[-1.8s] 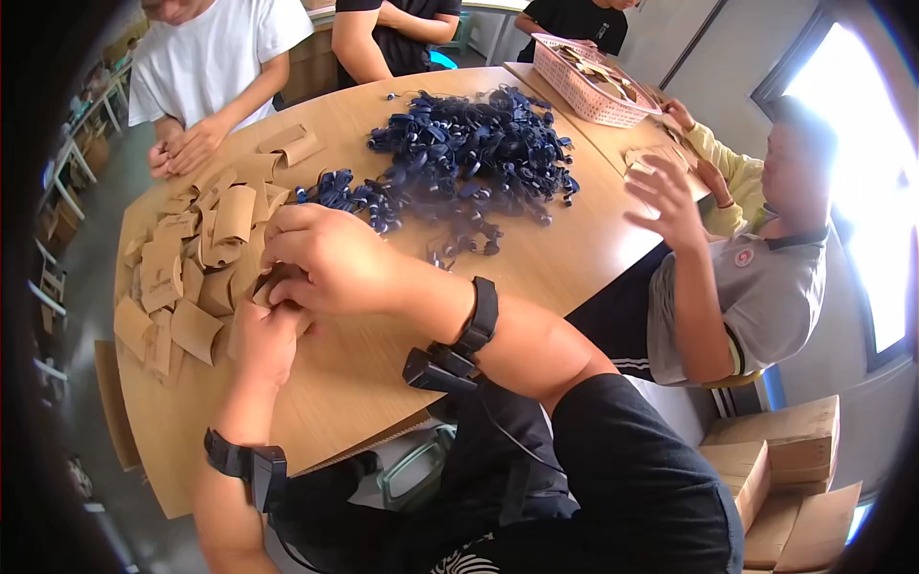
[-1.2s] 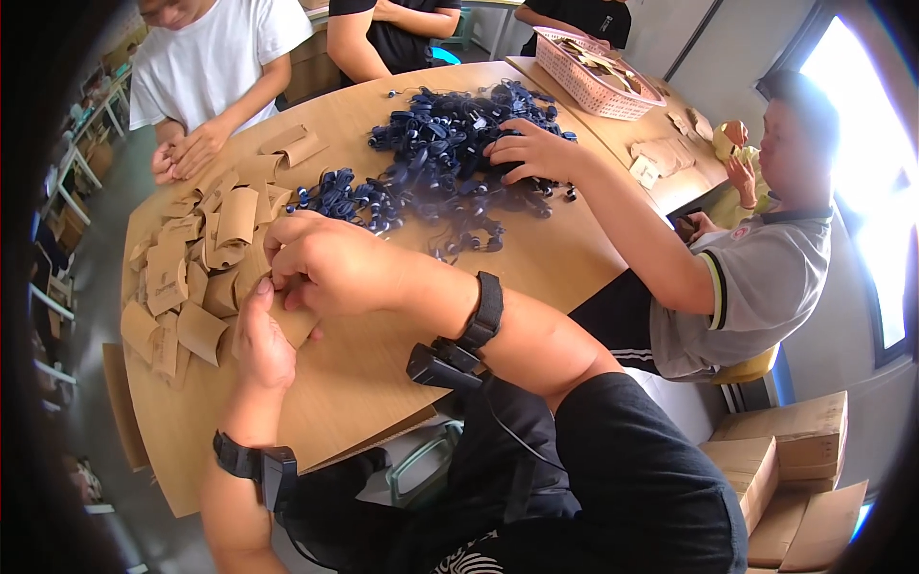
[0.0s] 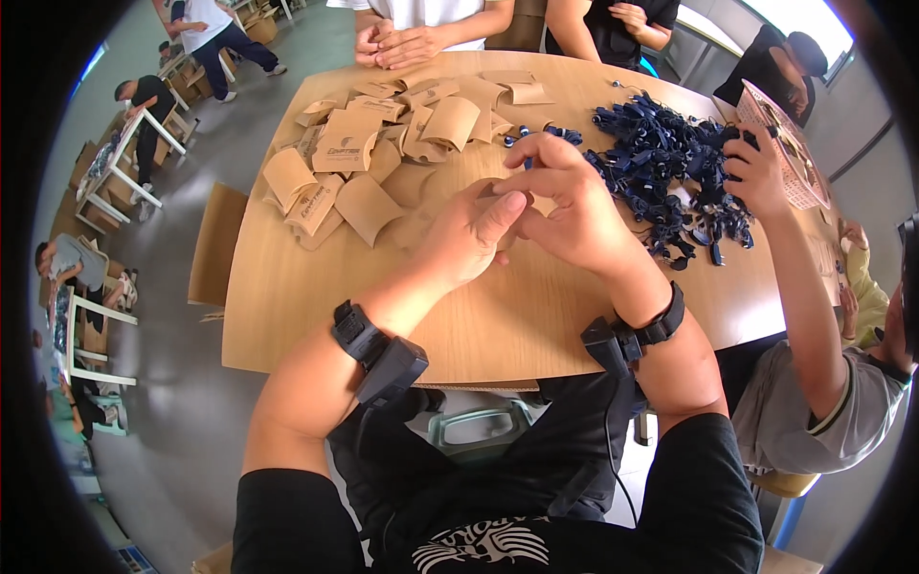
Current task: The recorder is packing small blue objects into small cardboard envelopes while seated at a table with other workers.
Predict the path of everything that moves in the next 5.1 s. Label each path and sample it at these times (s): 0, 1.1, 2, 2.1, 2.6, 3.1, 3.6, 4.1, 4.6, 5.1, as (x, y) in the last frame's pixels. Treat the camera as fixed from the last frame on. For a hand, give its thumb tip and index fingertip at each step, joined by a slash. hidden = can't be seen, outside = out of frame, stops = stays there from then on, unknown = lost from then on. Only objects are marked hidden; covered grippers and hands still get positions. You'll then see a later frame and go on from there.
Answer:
brown cardboard envelope: (523, 215) (501, 230) (492, 230) (491, 232) (510, 215) (466, 272) (456, 373) hidden hidden hidden
brown cardboard envelope: (415, 227) (415, 227) (415, 227) (415, 227) (415, 227) (415, 227) (415, 227) (415, 227) (441, 210) (492, 145)
left hand: (523, 201)/(522, 199) (489, 189)/(518, 205) (487, 199)/(523, 195) (484, 198)/(520, 195) (521, 202)/(530, 169) (478, 267)/(447, 245) (467, 354)/(472, 360) (489, 417)/(510, 396) (460, 221)/(452, 190) (515, 166)/(512, 143)
right hand: (517, 214)/(512, 198) (512, 219)/(511, 206) (512, 238)/(513, 208) (512, 233)/(511, 207) (504, 241)/(481, 179) (518, 212)/(511, 157) (520, 175)/(514, 156) (522, 177)/(518, 170) (511, 186)/(512, 178) (524, 165)/(527, 155)

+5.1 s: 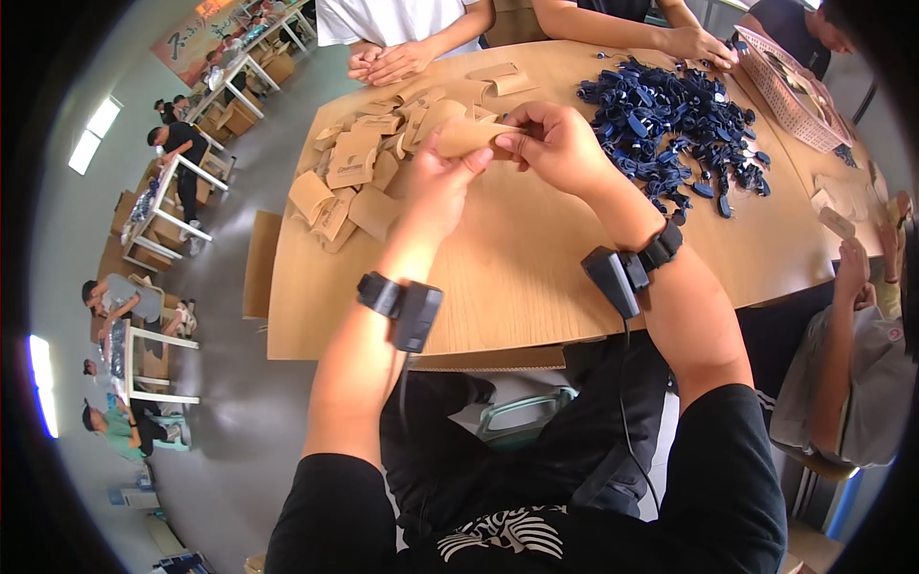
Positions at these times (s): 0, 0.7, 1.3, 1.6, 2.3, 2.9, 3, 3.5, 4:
brown cardboard envelope: (468, 138) (482, 152) (466, 143) (483, 156) (447, 150) (447, 148) (447, 148) (454, 146) (506, 169)
bundled blue earphones: hidden (542, 131) (533, 97) (504, 113) (488, 133) (491, 132) (494, 132) (504, 132) (545, 93)
left hand: (493, 152)/(490, 132) (500, 152)/(503, 148) (491, 142)/(479, 126) (521, 170)/(499, 132) (482, 145)/(495, 137) (482, 140)/(488, 130) (482, 139)/(488, 132) (490, 144)/(490, 131) (519, 180)/(517, 154)
right hand: (501, 149)/(503, 140) (544, 157)/(553, 131) (525, 113)/(521, 121) (513, 122)/(499, 114) (518, 127)/(518, 111) (508, 139)/(507, 128) (509, 144)/(501, 127) (503, 154)/(495, 133) (533, 111)/(541, 76)

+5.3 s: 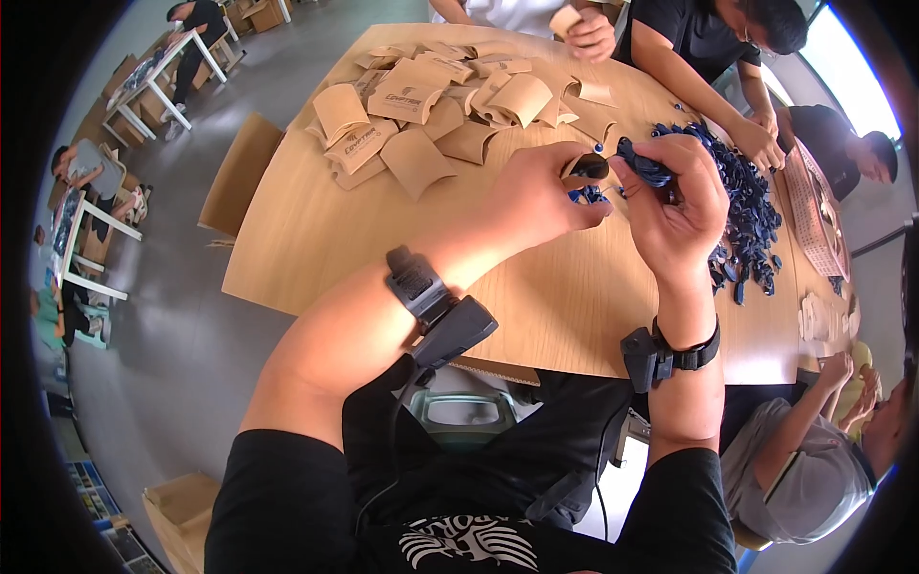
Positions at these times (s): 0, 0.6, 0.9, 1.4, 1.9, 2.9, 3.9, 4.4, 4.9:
brown cardboard envelope: (583, 172) (585, 201) (583, 192) (588, 188) (590, 192) (582, 187) (573, 195) (561, 201) (558, 200)
bundled blue earphones: (643, 166) (613, 194) (607, 180) (607, 170) (602, 175) (588, 171) hidden hidden hidden
left hand: (605, 212)/(593, 171) (603, 237)/(600, 194) (613, 240)/(602, 203) (618, 239)/(603, 204) (617, 243)/(606, 204) (604, 225)/(600, 210) (574, 167)/(595, 183) (565, 169)/(587, 169) (567, 163)/(592, 169)
right hand: (620, 162)/(640, 148) (603, 206)/(604, 182) (608, 184)/(607, 167) (612, 169)/(621, 158) (612, 175)/(620, 162) (584, 204)/(580, 196) (579, 200)/(591, 184) (573, 190)/(591, 176) (577, 190)/(589, 175)

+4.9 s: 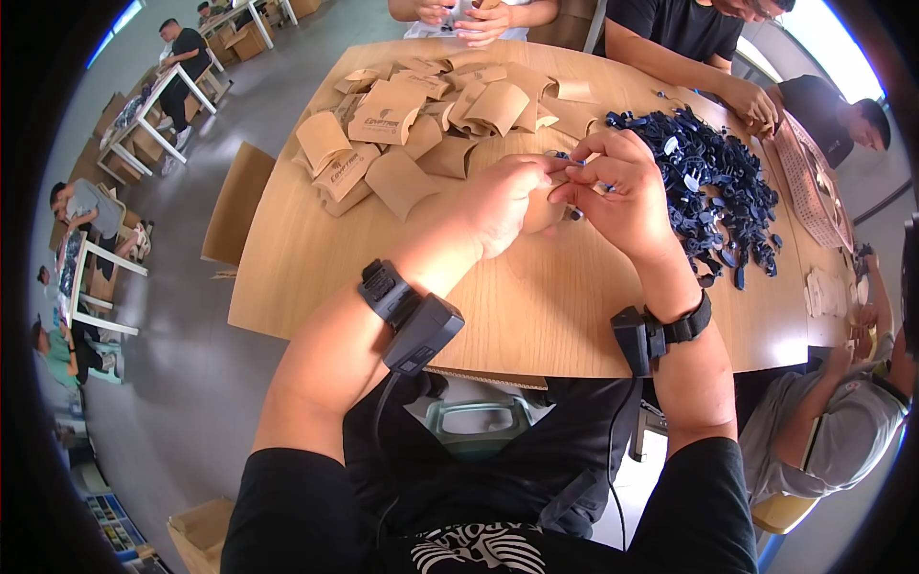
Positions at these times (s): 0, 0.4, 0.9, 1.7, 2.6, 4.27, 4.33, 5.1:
brown cardboard envelope: (544, 205) (558, 169) (556, 163) (524, 173) hidden hidden hidden hidden
brown cardboard envelope: (401, 184) (401, 184) (401, 184) (401, 184) (401, 184) (506, 152) (521, 159) (513, 152)
bundled blue earphones: hidden hidden hidden (572, 186) (574, 149) (572, 166) (572, 172) (569, 152)
left hand: (549, 168)/(576, 171) (570, 181)/(580, 148) (582, 197)/(579, 147) (519, 172)/(526, 127) (500, 375)/(499, 360) (524, 173)/(519, 128) (537, 174)/(528, 132) (549, 168)/(537, 148)
right hand: (563, 193)/(572, 177) (555, 202)/(555, 134) (567, 197)/(557, 139) (601, 141)/(594, 154) (588, 139)/(590, 127) (577, 172)/(559, 149) (576, 182)/(559, 147) (591, 145)/(586, 146)

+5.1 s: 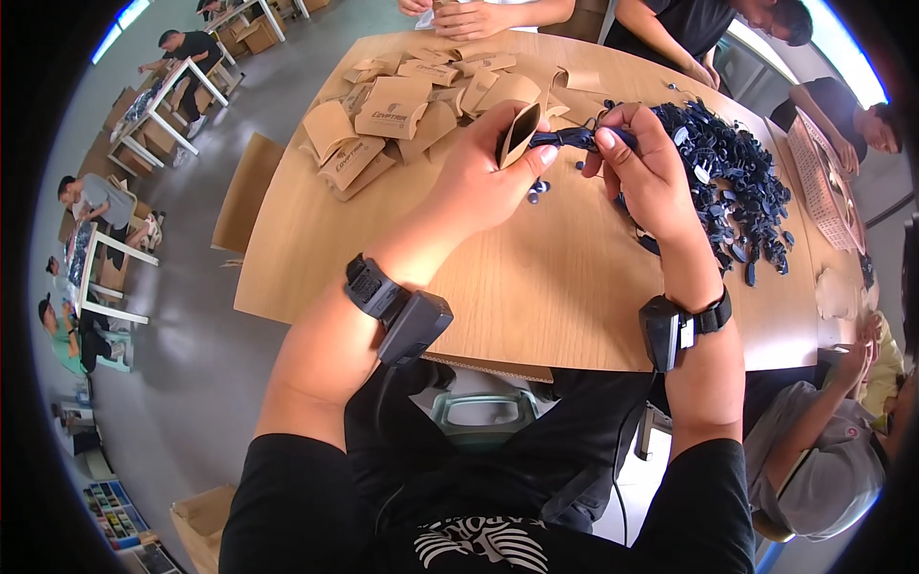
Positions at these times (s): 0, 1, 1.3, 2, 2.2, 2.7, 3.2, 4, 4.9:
brown cardboard envelope: (518, 135) (511, 126) (521, 136) (518, 134) (520, 137) (542, 160) (556, 181) (564, 197) (557, 192)
bundled blue earphones: (577, 138) (575, 135) (564, 133) (564, 139) (565, 139) (647, 112) (642, 115) (634, 131) (633, 133)
left hand: (557, 154)/(545, 134) (555, 144)/(553, 125) (558, 154)/(550, 136) (555, 153)/(555, 144) (557, 150)/(559, 137) (569, 174)/(567, 144) (577, 215)/(561, 191) (583, 232)/(570, 209) (586, 239)/(580, 213)
right hand: (599, 132)/(595, 133) (594, 151)/(600, 146) (590, 150)/(596, 150) (576, 156)/(579, 146) (564, 165)/(572, 148) (632, 127)/(643, 92) (623, 131)/(648, 89) (615, 143)/(660, 103) (616, 138)/(644, 129)

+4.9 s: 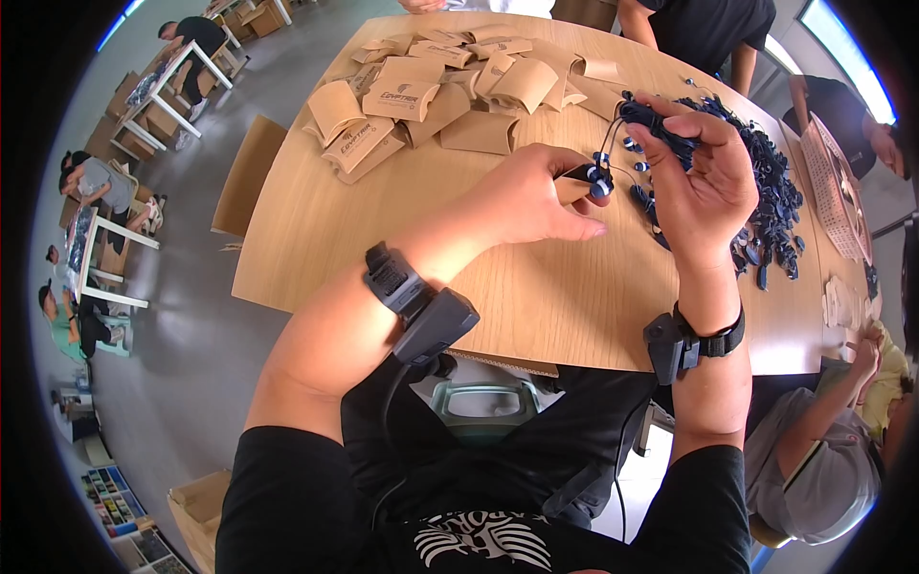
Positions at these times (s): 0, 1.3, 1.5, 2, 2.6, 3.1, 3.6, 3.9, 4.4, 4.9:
brown cardboard envelope: (577, 184) (580, 189) (575, 172) (574, 167) (578, 184) (525, 164) (535, 155) (553, 174) (558, 180) (564, 186)
bundled blue earphones: (658, 126) (657, 128) (664, 137) (641, 145) (611, 169) (562, 164) (574, 145) (581, 156) (580, 165) (583, 157)
left hand: (600, 233)/(595, 205) (604, 250)/(601, 209) (605, 231)/(595, 191) (600, 226)/(589, 187) (598, 236)/(588, 198) (575, 221)/(571, 183) (568, 213)/(558, 182) (584, 213)/(580, 184) (584, 209)/(584, 192) (588, 221)/(595, 196)
right hand: (638, 130)/(668, 123) (636, 126)/(659, 116) (640, 127)/(658, 121) (628, 142)/(635, 131) (605, 183)/(609, 155) (580, 193)/(561, 153) (579, 167)/(570, 132) (595, 164)/(588, 143) (581, 179)/(585, 156) (578, 176)/(583, 148)

